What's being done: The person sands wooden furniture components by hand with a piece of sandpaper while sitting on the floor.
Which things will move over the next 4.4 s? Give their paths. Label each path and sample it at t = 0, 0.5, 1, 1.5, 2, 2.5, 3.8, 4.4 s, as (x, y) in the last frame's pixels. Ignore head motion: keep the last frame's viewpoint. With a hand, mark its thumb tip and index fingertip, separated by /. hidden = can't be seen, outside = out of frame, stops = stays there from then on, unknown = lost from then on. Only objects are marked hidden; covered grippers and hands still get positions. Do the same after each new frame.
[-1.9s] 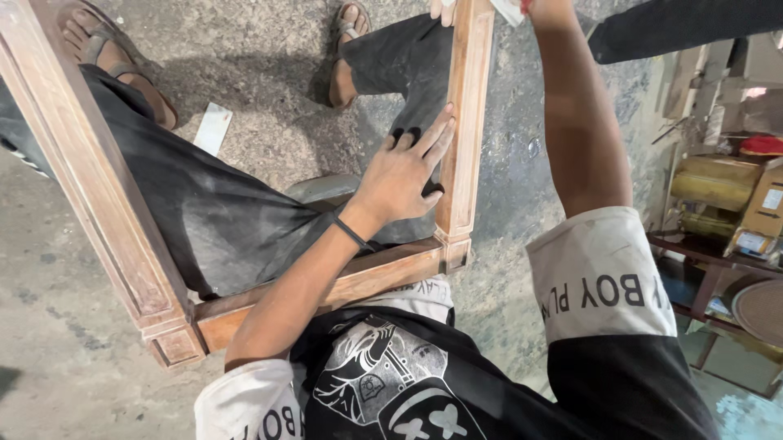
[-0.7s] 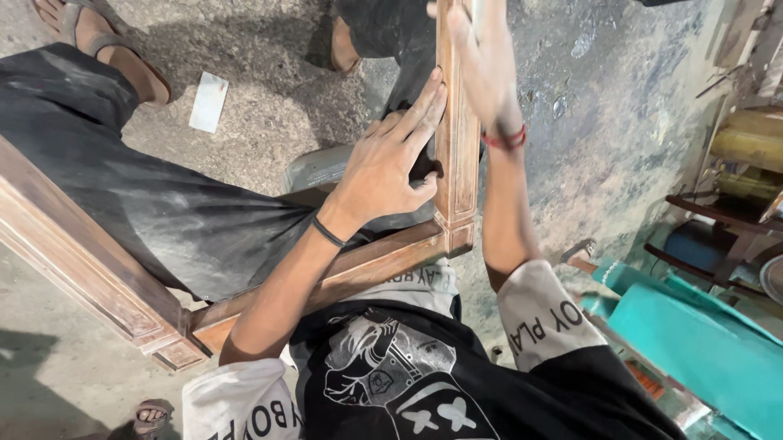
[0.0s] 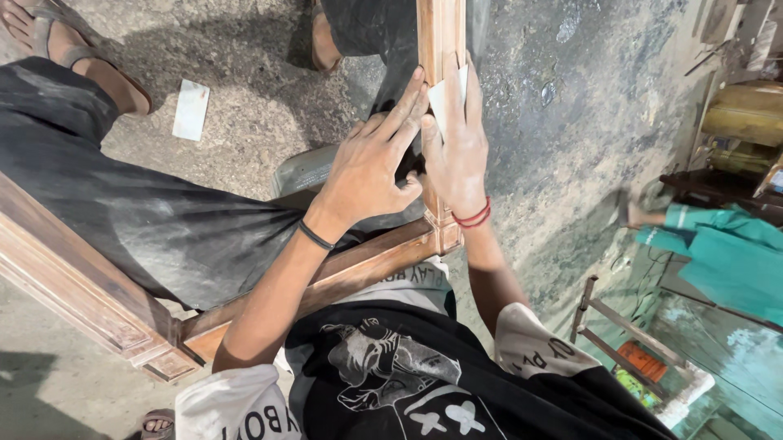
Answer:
U-shaped wooden furniture frame: (343, 271) (341, 279) (307, 302) (316, 339) (338, 340) (297, 332) (321, 330) (320, 324)
folded white sandpaper: (445, 98) (452, 146) (445, 143) (460, 142) (447, 144) (375, 147) (377, 189) (374, 164)
left hand: (409, 182)/(421, 87) (409, 186)/(426, 95) (28, 262)/outside (67, 346)/(51, 339) (205, 331)/(187, 312) (286, 315)/(280, 272) (415, 307)/(437, 261) (415, 339)/(435, 292)
right hand: (423, 115)/(456, 62) (430, 183)/(461, 142) (420, 178)/(459, 130) (431, 169)/(481, 122) (408, 166)/(458, 107) (357, 184)/(397, 129) (370, 204)/(398, 169) (368, 165)/(392, 159)

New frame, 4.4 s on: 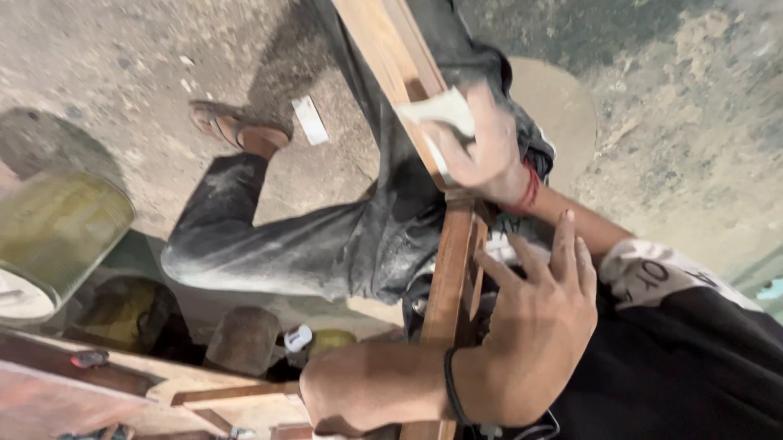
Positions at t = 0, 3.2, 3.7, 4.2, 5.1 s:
folded white sandpaper: (440, 120) hidden hidden hidden (369, 76)
left hand: (559, 294)/(569, 236) (588, 293)/(616, 222) (589, 294)/(619, 224) (581, 297)/(610, 224) (573, 304)/(589, 226)

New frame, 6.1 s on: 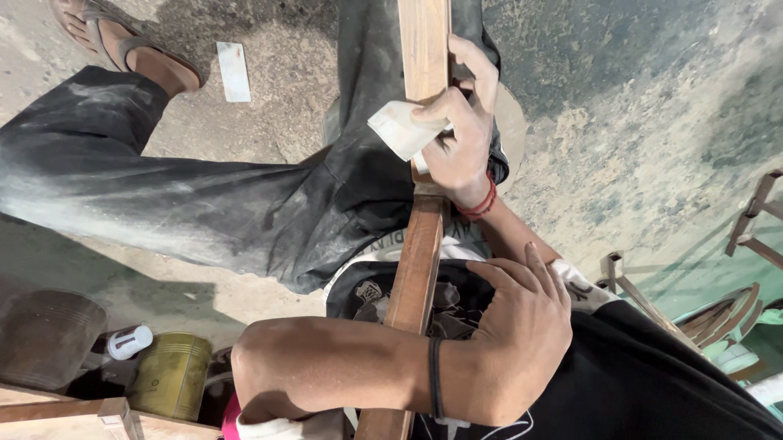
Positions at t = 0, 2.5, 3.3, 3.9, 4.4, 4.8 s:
U-shaped wooden furniture frame: (411, 303) (313, 363) (334, 288) (319, 313) (317, 326) (307, 323)
folded white sandpaper: (406, 127) hidden outside outside hidden hidden
left hand: (516, 329)/(548, 257) (425, 264)/(408, 195) (369, 248)/(381, 168) (373, 243)/(383, 170) (371, 248)/(382, 179) (369, 251)/(384, 189)

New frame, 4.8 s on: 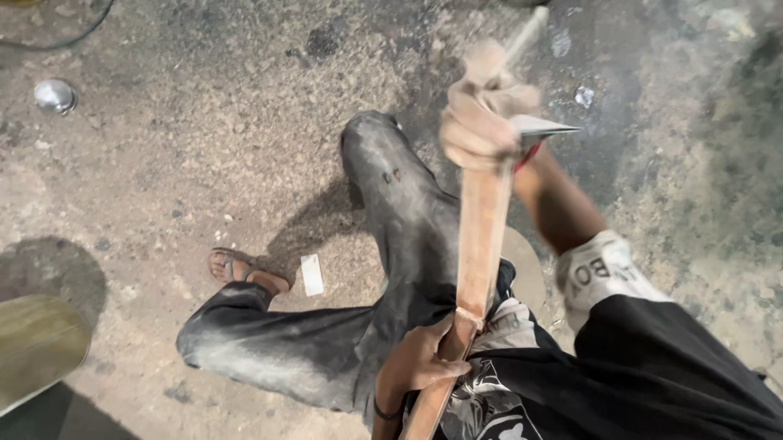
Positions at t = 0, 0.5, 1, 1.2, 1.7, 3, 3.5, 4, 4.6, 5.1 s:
U-shaped wooden furniture frame: (432, 401) (433, 410) (436, 406) (433, 408) (447, 424) (450, 407) (439, 401) (432, 387) (396, 400) (415, 429)
folded white sandpaper: (526, 120) (506, 63) (504, 57) (439, 142) (397, 239) (447, 216) (455, 208) (439, 205) (367, 142) (434, 210)
left hand: (467, 368)/(462, 316) (470, 366)/(460, 324) (471, 364)/(458, 330) (465, 363)/(456, 326) (495, 364)/(478, 318) (494, 304)/(501, 292) (441, 311)/(422, 300) (453, 407)/(429, 379) (508, 337)/(486, 276) (513, 338)/(507, 283)
right hand: (449, 130)/(414, 126) (451, 95)/(412, 93) (476, 94)/(470, 28) (437, 138)/(437, 95) (403, 228)/(377, 201) (460, 205)/(440, 171) (473, 200)/(445, 166) (457, 198)/(433, 159) (403, 152)/(382, 107) (426, 181)/(414, 146)

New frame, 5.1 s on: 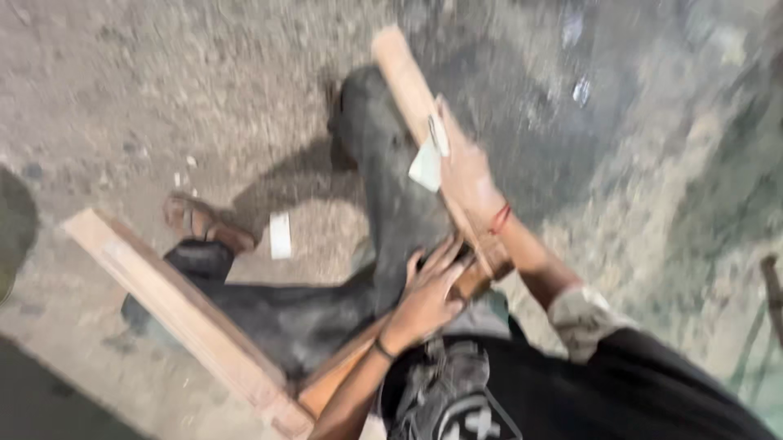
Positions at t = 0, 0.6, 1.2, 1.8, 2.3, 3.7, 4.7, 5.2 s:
U-shaped wooden furniture frame: (349, 361) (345, 354) (338, 336) (350, 312) (349, 331) (355, 335) stops
folded white sandpaper: (431, 155) (424, 133) (392, 112) hidden hidden (439, 153) (445, 162) (448, 165)
left hand: (461, 301)/(474, 249) (445, 223)/(441, 189) (447, 270)/(453, 225) (461, 257)/(461, 208) (461, 271)/(463, 223) (463, 283)/(463, 236) stops
right hand: (432, 122)/(435, 79) (439, 118)/(435, 80) (447, 139)/(446, 107) (442, 137)/(441, 108) unknown

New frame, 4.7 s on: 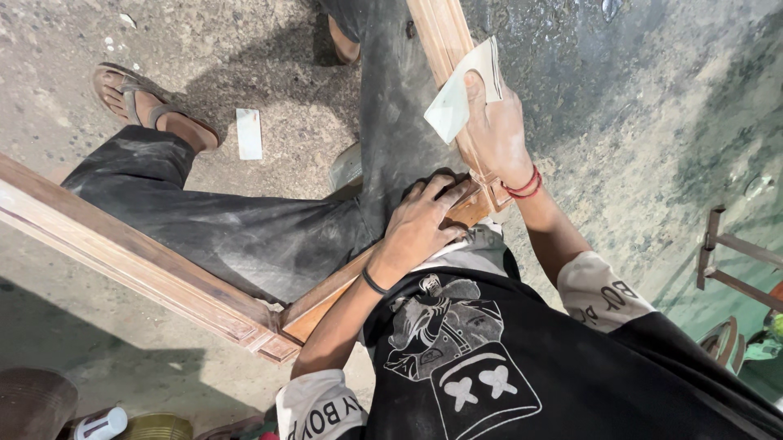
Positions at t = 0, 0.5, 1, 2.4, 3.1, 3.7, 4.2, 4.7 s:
folded white sandpaper: (461, 90) (465, 95) (471, 103) (480, 126) (483, 135) (488, 145) stops
right hand: (470, 75)/(462, 81) (474, 82)/(462, 88) (480, 89)/(472, 98) (488, 116)/(480, 122) (494, 124)/(486, 128) (497, 132)/(489, 132) (498, 142)/(489, 145) (497, 133)/(488, 135)

